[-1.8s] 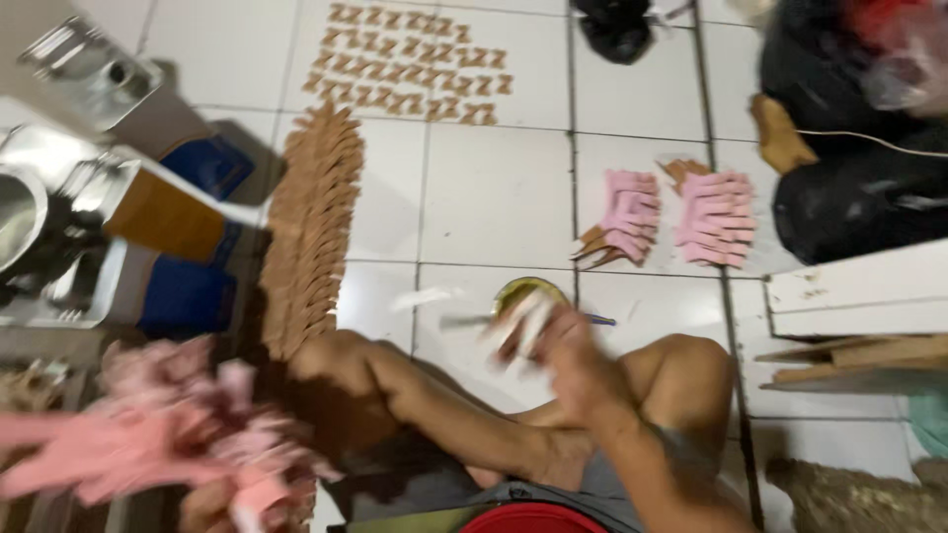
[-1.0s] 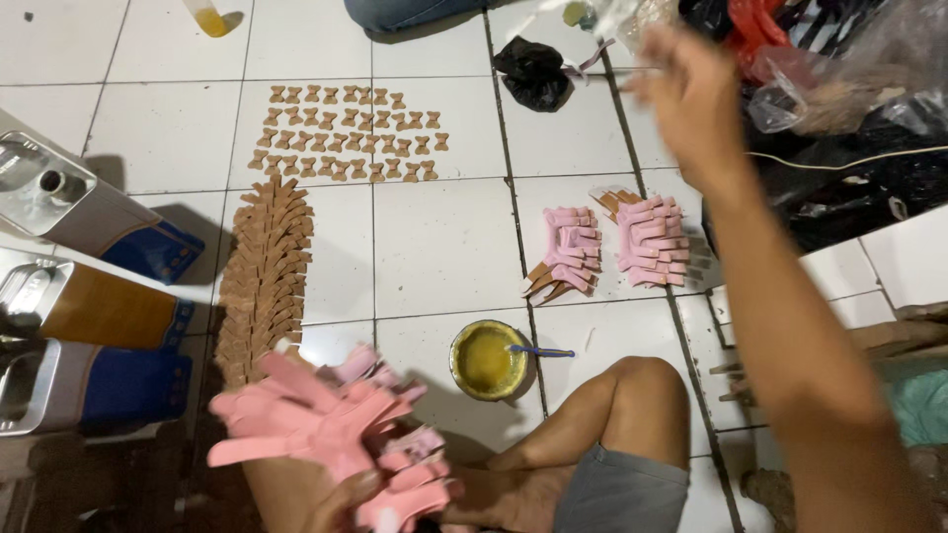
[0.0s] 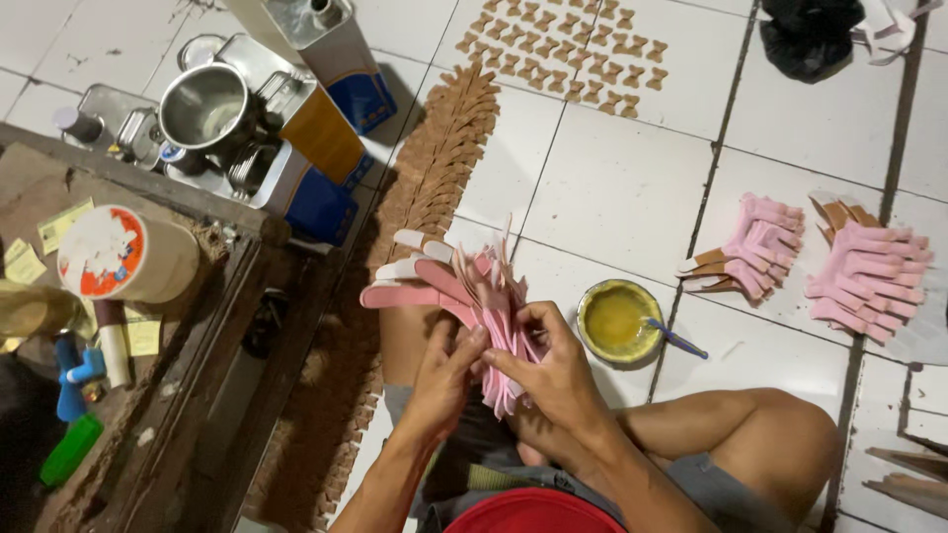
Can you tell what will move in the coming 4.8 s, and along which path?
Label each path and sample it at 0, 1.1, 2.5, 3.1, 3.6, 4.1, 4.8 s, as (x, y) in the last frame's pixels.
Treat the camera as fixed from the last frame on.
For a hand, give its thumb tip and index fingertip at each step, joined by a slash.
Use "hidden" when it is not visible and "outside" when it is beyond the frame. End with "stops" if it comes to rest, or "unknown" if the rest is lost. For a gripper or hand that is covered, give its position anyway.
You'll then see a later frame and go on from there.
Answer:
stack of pink sandal straps: (486, 314) (509, 335) outside (690, 290) (519, 217) stops
left hand: (484, 328)/(479, 320) (493, 350)/(487, 318) (442, 411)/(426, 350) (433, 442)/(428, 368) (428, 427)/(437, 395) (492, 403)/(483, 365) (574, 328)/(577, 331)
right hand: (488, 355)/(514, 322) (521, 350)/(540, 324) outside (704, 300)/(696, 269) (514, 223)/(527, 217) (689, 339)/(697, 310) (669, 334)/(665, 323)

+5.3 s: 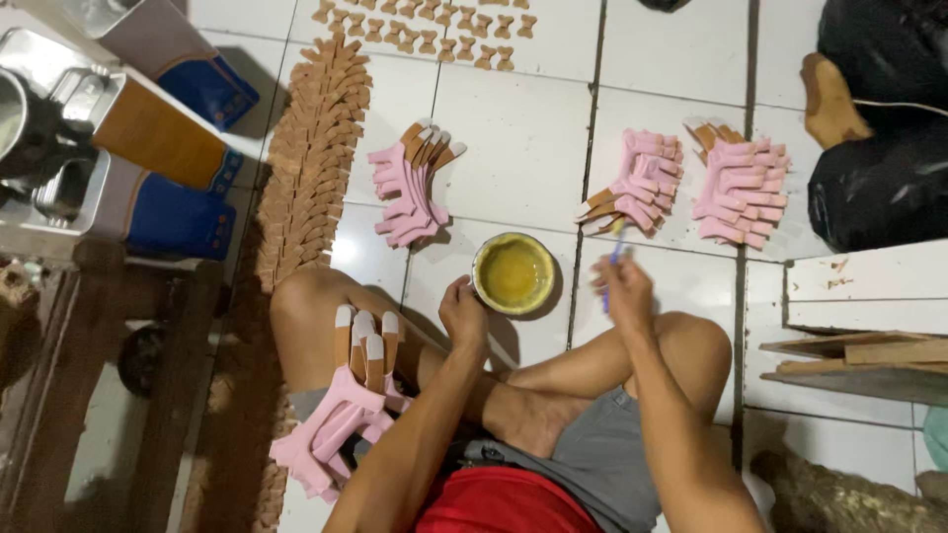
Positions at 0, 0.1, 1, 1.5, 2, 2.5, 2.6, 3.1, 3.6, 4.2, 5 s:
pink sandal strap pair with brown tab: hidden hidden hidden hidden (447, 330) (388, 356) (380, 351) (485, 378) (481, 387) (470, 383) (474, 375)
blue toothbrush: (612, 266) (582, 278) (582, 282) (586, 284) (576, 322) (514, 274) (529, 275) (654, 314) (564, 336) (602, 295) (577, 343)
left hand: (465, 277)/(469, 269) (470, 284)/(460, 270) (324, 437)/(311, 409) (373, 465)/(370, 440) (420, 290)/(452, 283) (362, 320)/(387, 294) (349, 319)/(375, 293) (494, 342)/(506, 315) (494, 345)/(505, 324) (479, 341)/(492, 311) (484, 329)/(477, 285)
right hand: (601, 249)/(594, 251) (575, 257)/(569, 262) (575, 269)/(573, 272) (579, 275)/(574, 277) (573, 326)/(559, 323) (528, 283)/(527, 279) (549, 295)/(546, 284) (678, 349)/(672, 327) (573, 353)/(565, 324) (612, 331)/(609, 304) (587, 363)/(581, 332)

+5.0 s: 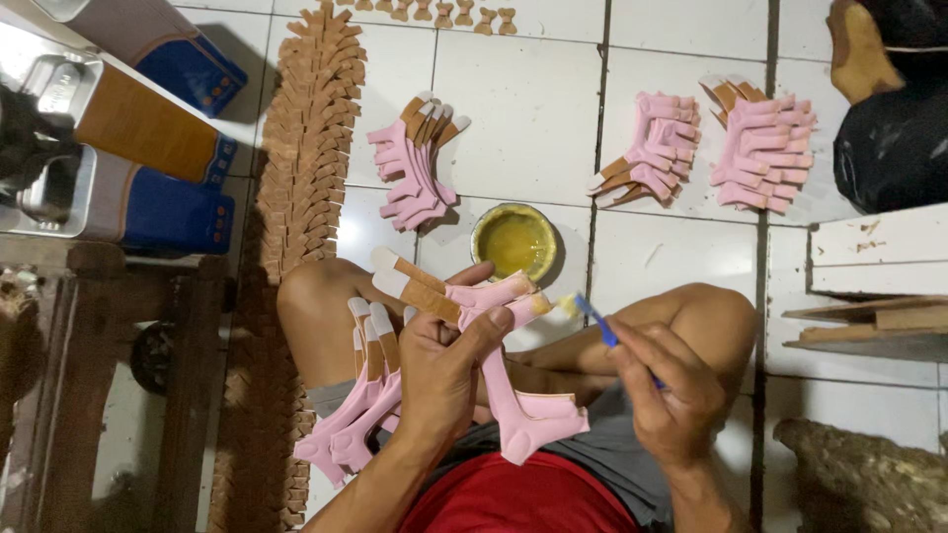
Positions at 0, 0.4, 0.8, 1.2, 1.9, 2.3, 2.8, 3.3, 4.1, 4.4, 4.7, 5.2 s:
pink sandal strap pair with brown tab: (495, 363) (488, 358) (486, 360) (492, 317) (450, 271) (468, 273) (453, 273) (442, 277) (442, 277) (454, 268) (470, 189) (557, 104)
blue toothbrush: (600, 324) (645, 288) (593, 281) (613, 332) (584, 291) (595, 297) (629, 283) (620, 282) (604, 307) (612, 277) (722, 268) (717, 272)
left hand: (503, 315)/(492, 268) (491, 301)/(474, 257) (489, 301)/(469, 257) (485, 285)/(483, 265) (515, 322)/(525, 289) (521, 326)/(533, 303) (506, 323)/(520, 293) (502, 328)/(517, 292) (506, 308)/(511, 273) (512, 305)/(523, 283) (503, 232)/(507, 223) (559, 132)/(561, 112)
right hand: (611, 344)/(604, 313) (654, 317)/(652, 289) (612, 315)/(612, 287) (565, 347)/(564, 334) (593, 327)/(586, 296) (617, 324)/(611, 291) (648, 313)/(640, 285) (629, 309)/(624, 279) (623, 335)/(618, 306) (637, 310)/(633, 284) (724, 294)/(728, 278) (721, 296)/(723, 287)

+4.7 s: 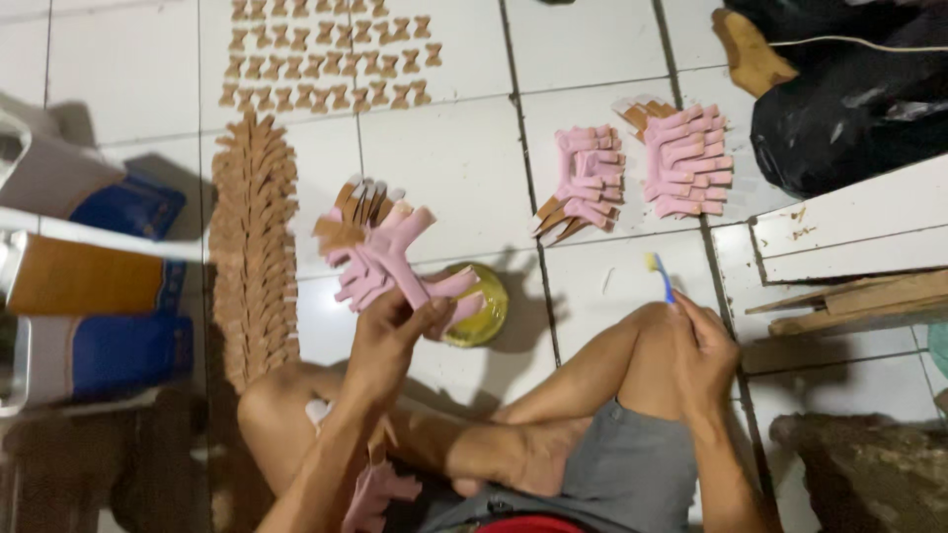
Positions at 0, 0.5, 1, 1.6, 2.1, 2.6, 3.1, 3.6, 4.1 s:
stack of pink sandal straps: (373, 489) (373, 489) (373, 489) (373, 489) (373, 489) (373, 489) (373, 489) (373, 489) (392, 450)
pink sandal strap pair with brown tab: (400, 269) (484, 155) stops
blue toothbrush: (665, 284) (664, 286) (660, 297) (656, 294) (653, 295) (654, 293) (650, 291) (638, 272) (520, 294)
left hand: (441, 302)/(446, 290) (490, 183)/(489, 163) (495, 182)/(484, 174) (482, 162)/(468, 165) (483, 160)/(468, 173) (487, 166)/(468, 176) (494, 168)/(468, 174) (390, 320)/(382, 296) (357, 512)/(338, 463)
right hand: (673, 310)/(673, 293) (673, 311)/(674, 300) (667, 317)/(667, 312) (665, 314)/(663, 312) (663, 316)/(663, 312) (663, 314)/(663, 310) (660, 311)/(661, 307) (646, 295)/(644, 282) (536, 312)/(535, 299)

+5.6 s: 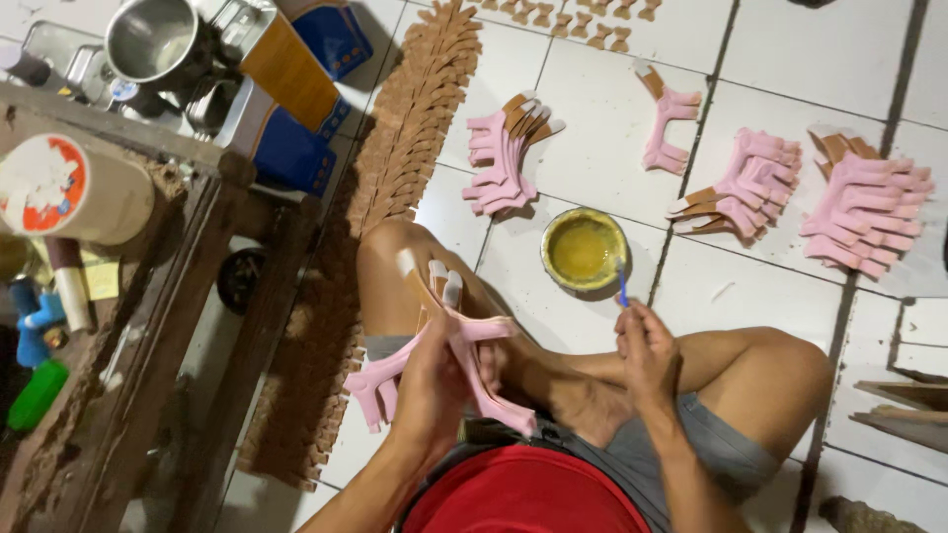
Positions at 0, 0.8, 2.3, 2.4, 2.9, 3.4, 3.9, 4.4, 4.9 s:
pink sandal strap pair with brown tab: (468, 358) (523, 304) (564, 353) (561, 354) (559, 364) (573, 336) (565, 331) (562, 310) (525, 254)
blue toothbrush: (622, 286) (621, 330) (655, 308) (660, 297) (664, 284) (654, 316) (681, 330) (680, 358) (667, 316)
left hand: (452, 328)/(490, 325) (499, 270)/(517, 255) (581, 314)/(604, 279) (579, 313)/(603, 279) (577, 325)/(601, 302) (583, 299)/(590, 248) (579, 298)/(589, 251) (565, 270)/(574, 241) (582, 316)/(597, 296)
right hand: (630, 315)/(620, 301) (593, 349)/(600, 362) (677, 334)/(675, 302) (678, 328)/(676, 295) (692, 322)/(689, 290) (679, 345)/(672, 314) (700, 345)/(693, 311) (642, 358)/(644, 343) (685, 346)/(679, 308)

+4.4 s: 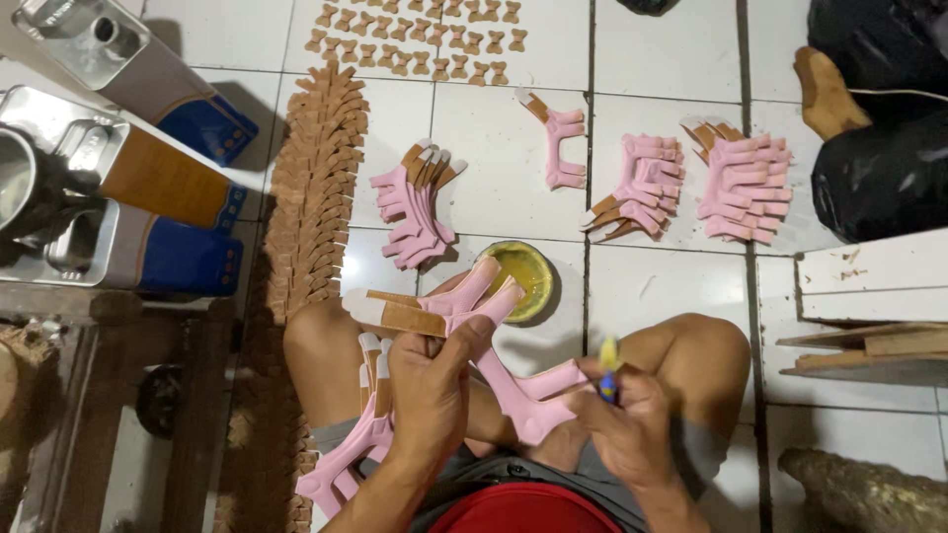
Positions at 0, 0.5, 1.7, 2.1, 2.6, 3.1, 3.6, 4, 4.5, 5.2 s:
pink sandal strap pair with brown tab: (489, 358) (437, 317) (424, 326) (426, 321) (441, 322) (451, 299) (498, 308) (491, 313) (503, 305) (508, 227)
blue toothbrush: (609, 373) (582, 344) (583, 339) (616, 357) (592, 328) (696, 320) (575, 340) (588, 338) (596, 336) (764, 338)
left hand: (477, 326)/(482, 292) (504, 367)/(515, 339) (501, 356)/(502, 316) (506, 357)/(511, 314) (516, 360)/(522, 320) (499, 314)/(513, 292) (540, 316)/(567, 292) (505, 315)/(523, 307) (508, 305)/(533, 304) (514, 228)/(512, 229)
right hand: (575, 382)/(574, 366) (604, 369)/(591, 334) (614, 368)/(601, 338) (628, 372)/(623, 342) (627, 354)/(618, 325) (677, 353)/(679, 339) (559, 349)/(559, 348) (563, 343)/(557, 346) (576, 342)/(563, 351) (743, 339)/(733, 337)

